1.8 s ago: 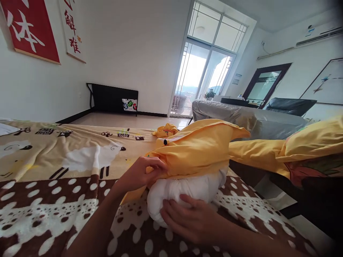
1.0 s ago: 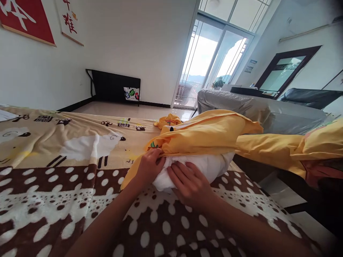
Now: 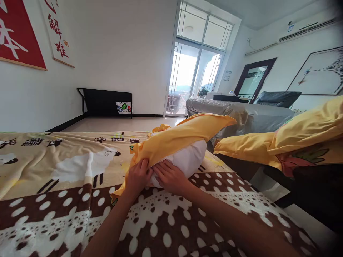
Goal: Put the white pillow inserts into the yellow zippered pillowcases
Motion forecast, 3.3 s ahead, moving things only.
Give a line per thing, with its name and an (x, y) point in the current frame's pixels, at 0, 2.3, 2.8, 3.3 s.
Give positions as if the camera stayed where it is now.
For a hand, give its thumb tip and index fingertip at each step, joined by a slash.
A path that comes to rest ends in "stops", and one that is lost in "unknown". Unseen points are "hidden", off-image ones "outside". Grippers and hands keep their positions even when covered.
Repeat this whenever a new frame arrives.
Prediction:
yellow zippered pillowcase: (174, 139) (164, 150) (158, 142) (169, 177)
white pillow insert: (182, 161) hidden (154, 173) hidden
left hand: (146, 166)/(148, 163) (172, 191)/(182, 186) (125, 171)/(126, 173) (143, 158)/(137, 149)

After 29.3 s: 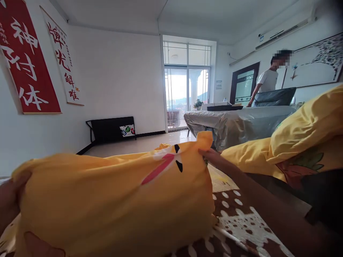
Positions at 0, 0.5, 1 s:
yellow zippered pillowcase: (115, 200) (110, 193) (159, 130)
right hand: (199, 148)/(194, 149) (181, 171)/(181, 175) (181, 44)/(186, 59)

